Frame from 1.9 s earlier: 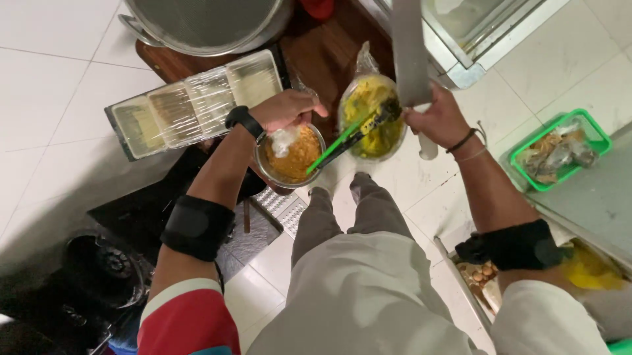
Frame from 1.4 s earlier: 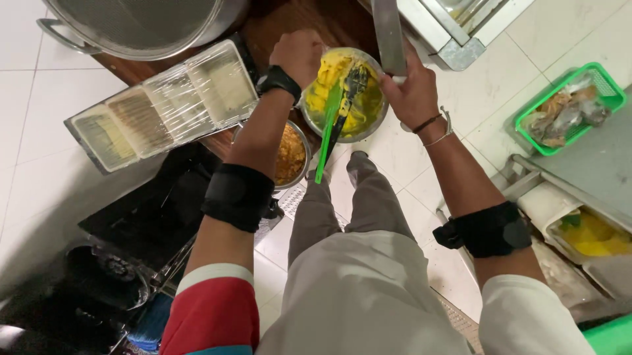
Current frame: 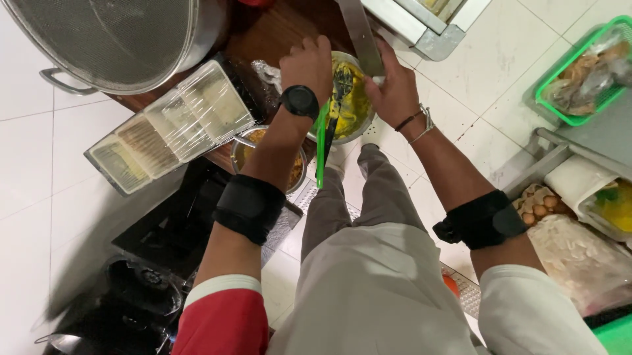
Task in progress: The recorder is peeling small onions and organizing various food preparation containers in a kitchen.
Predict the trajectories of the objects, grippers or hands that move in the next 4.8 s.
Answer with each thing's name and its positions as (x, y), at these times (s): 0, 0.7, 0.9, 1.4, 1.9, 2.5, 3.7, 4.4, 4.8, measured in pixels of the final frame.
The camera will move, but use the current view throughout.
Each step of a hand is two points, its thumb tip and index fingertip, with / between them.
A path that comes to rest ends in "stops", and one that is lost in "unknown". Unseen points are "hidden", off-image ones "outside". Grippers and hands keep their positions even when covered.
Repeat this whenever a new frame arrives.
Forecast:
steel bowl of yellow margarine with spatulas: (341, 98) (342, 99) (339, 100) (336, 104) (336, 108) (336, 108) (343, 106) (345, 78) (314, 69)
large knife with white handle: (361, 39) (364, 43) (364, 46) (363, 46) (382, 61) outside hidden hidden hidden
yellow-smeared plastic wrap: (341, 77) (338, 77) (330, 76) (314, 81) (317, 83) (263, 43) (313, 82) (252, 105) (171, 215)
small crumpled plastic wrap: (266, 75) (270, 66) (262, 56) hidden hidden hidden hidden (242, 151) (167, 283)
left hand: (317, 68)/(317, 49) (319, 60)/(316, 55) (305, 54)/(304, 49) (286, 72)/(295, 69) (294, 75)/(294, 76) (259, 51)/(255, 50) (294, 84)/(297, 83) (215, 131)/(219, 131) (138, 289)/(140, 289)
right hand: (367, 80)/(378, 37) (370, 81)/(382, 38) (369, 82)/(382, 37) (371, 89)/(383, 44) (377, 118)/(391, 105) (596, 296)/(623, 315) (381, 93)/(385, 89) (393, 71)/(404, 76) (354, 67)/(369, 70)

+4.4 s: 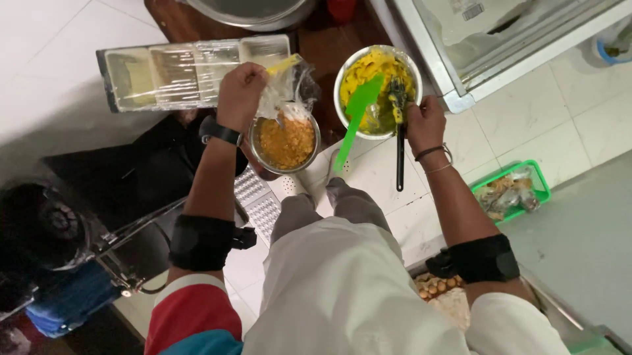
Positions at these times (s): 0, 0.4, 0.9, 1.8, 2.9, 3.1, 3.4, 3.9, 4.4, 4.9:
steel bowl of yellow margarine with spatulas: (378, 92) (351, 79) hidden hidden hidden hidden hidden hidden (349, 62) (349, 62)
yellow-smeared plastic wrap: (288, 81) (172, 135) outside outside outside outside hidden hidden hidden hidden
small crumpled plastic wrap: (276, 106) (155, 187) hidden hidden hidden hidden hidden hidden hidden hidden
four-compartment seasoning tray: (196, 75) (196, 75) (196, 75) (196, 75) (196, 75) (196, 75) (196, 75) (196, 75) (196, 75) (222, 55)
long clear plastic wrap: (196, 75) (196, 75) (196, 75) (196, 75) (196, 75) (196, 75) (196, 75) (196, 75) (196, 75) (221, 55)
steel bowl of orange paste: (285, 139) (285, 139) (285, 139) (285, 139) (285, 139) (285, 139) (285, 139) (285, 139) (285, 139) (289, 120)
left hand: (265, 77)/(266, 80) (123, 178)/(123, 181) outside outside outside outside outside (174, 268)/(172, 258) (154, 105)/(146, 95) (122, 60)/(109, 56)
right hand: (413, 103)/(418, 111) (380, 91)/(389, 99) (376, 206)/(370, 199) (150, 343)/(149, 332) outside outside outside (334, 339)/(343, 331) (337, 232)/(343, 223) (308, 138)/(311, 142)

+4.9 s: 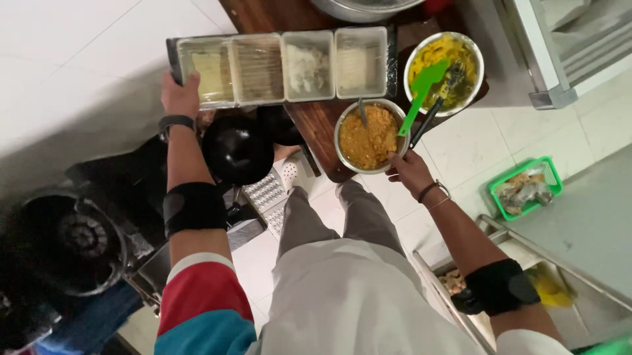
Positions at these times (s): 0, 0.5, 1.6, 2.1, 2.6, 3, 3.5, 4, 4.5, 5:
four-compartment seasoning tray: (282, 67) (213, 100) (284, 116) (309, 90) (309, 91) (307, 97) (306, 93) (327, 153) (340, 156) (292, 100)
long clear plastic wrap: (282, 67) (210, 99) (279, 123) (312, 107) (313, 117) (303, 136) (273, 89) (243, 42) (225, 102) (190, 148)
steel bowl of orange paste: (371, 136) (371, 122) (384, 74) stops
left hand: (193, 74)/(174, 69) (127, 140)/(117, 134) (280, 204)/(274, 199) (332, 180)/(320, 176) (331, 180)/(322, 175) (303, 160)/(305, 162) (30, 14)/(35, 13) (255, 64)/(253, 69) (214, 114)/(212, 120) (182, 156)/(177, 158)
right hand: (391, 154)/(390, 158) (384, 144)/(382, 141) (308, 130)/(315, 126) (351, 162)/(358, 160) (340, 170)/(339, 170) (325, 193)/(320, 186) (366, 162)/(376, 159) (383, 223)/(390, 213) (393, 233)/(388, 229) (359, 176)/(363, 170)

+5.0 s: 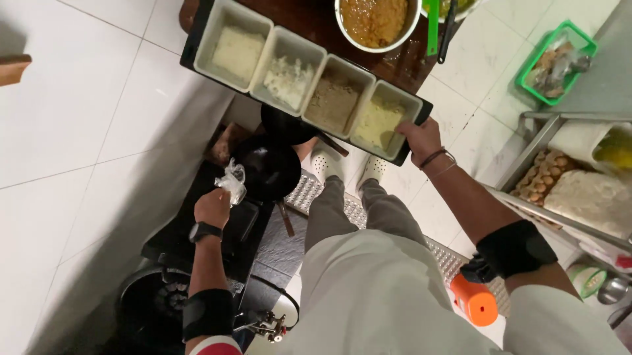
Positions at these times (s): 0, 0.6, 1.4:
four-compartment seasoning tray: (309, 84) (358, 87) hidden
long clear plastic wrap: (232, 181) (408, 179) outside
left hand: (228, 192)/(225, 196) (399, 193)/(393, 192) outside
right hand: (400, 127)/(400, 119) (440, 158)/(454, 136) outside

